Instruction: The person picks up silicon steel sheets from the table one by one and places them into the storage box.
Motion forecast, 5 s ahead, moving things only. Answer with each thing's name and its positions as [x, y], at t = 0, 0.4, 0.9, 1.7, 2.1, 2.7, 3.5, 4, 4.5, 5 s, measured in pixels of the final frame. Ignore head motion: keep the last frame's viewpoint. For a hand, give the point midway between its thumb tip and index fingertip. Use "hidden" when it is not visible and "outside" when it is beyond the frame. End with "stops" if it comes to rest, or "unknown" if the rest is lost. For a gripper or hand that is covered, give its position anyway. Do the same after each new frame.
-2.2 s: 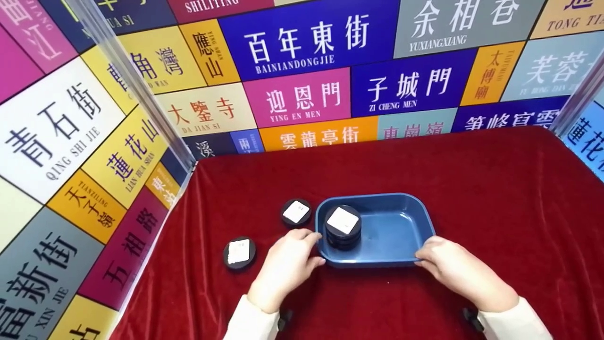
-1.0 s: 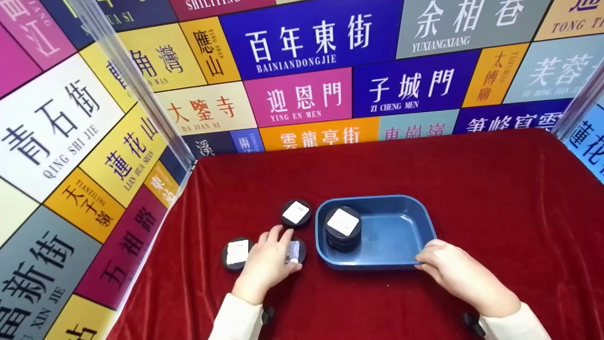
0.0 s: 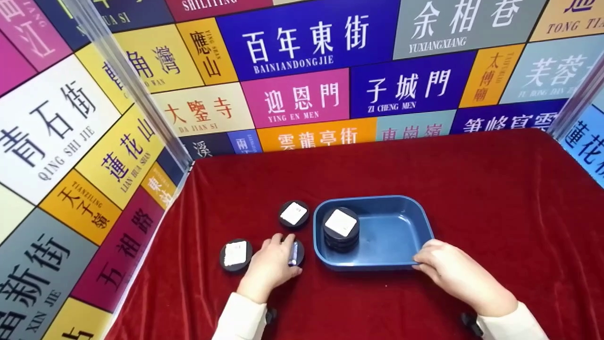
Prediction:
black round silicon steel disc with white label: [290, 253] [289, 254] [290, 253] [289, 248] [292, 247] [295, 244] [316, 238] [332, 238] [338, 238] [347, 236]
left hand: [303, 248] [302, 248] [302, 247] [302, 242] [304, 241] [309, 239] [330, 233] [345, 232] [351, 232] [361, 232]

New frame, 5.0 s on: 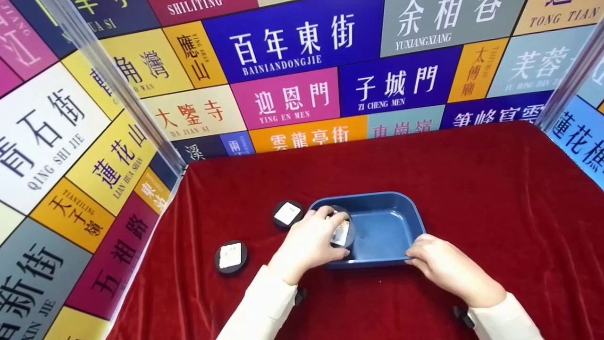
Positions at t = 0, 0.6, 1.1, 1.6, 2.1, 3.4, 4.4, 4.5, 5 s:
black round silicon steel disc with white label: [340, 233] [355, 232] [361, 229] [365, 228] [365, 228] [379, 230] [380, 227] [381, 226] [384, 224]
left hand: [353, 230] [369, 229] [375, 228] [378, 229] [378, 228] [392, 230] [396, 226] stops

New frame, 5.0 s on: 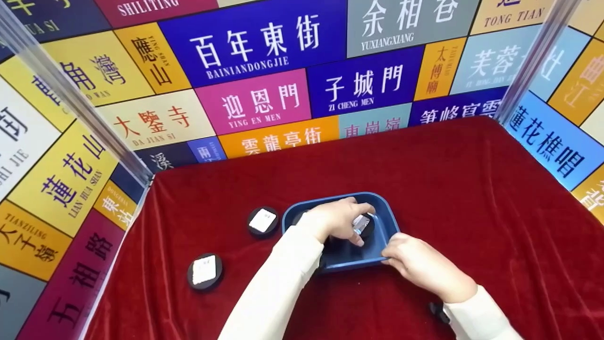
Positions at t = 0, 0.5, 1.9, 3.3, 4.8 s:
left hand: [374, 224] [373, 224] [376, 221] [375, 229] [344, 202]

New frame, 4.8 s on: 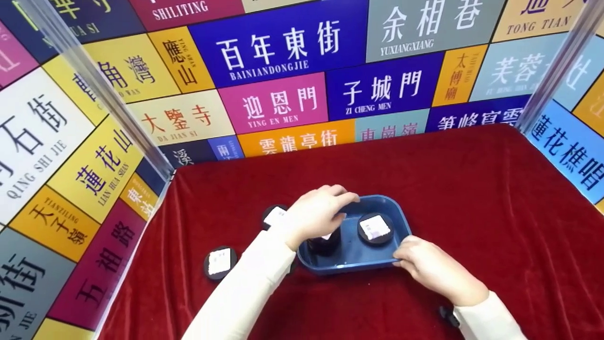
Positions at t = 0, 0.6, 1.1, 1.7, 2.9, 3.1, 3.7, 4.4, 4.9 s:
left hand: [357, 203] [323, 198] [307, 203] [300, 205] [295, 212] stops

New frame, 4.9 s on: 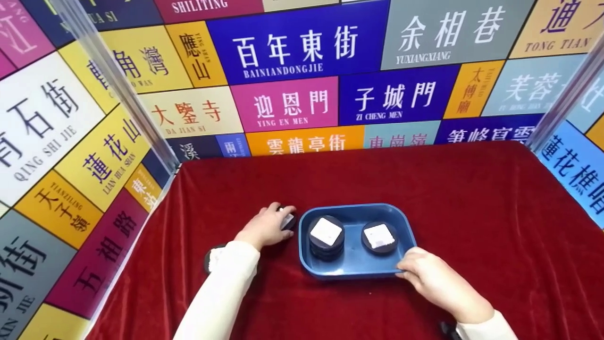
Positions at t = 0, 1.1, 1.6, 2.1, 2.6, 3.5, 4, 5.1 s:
black round silicon steel disc with white label: [282, 220] [278, 213] [297, 204] [314, 206] [340, 211] [369, 219] [377, 221] [381, 226]
left hand: [300, 216] [293, 206] [313, 197] [329, 200] [356, 205] [384, 215] [392, 219] [395, 227]

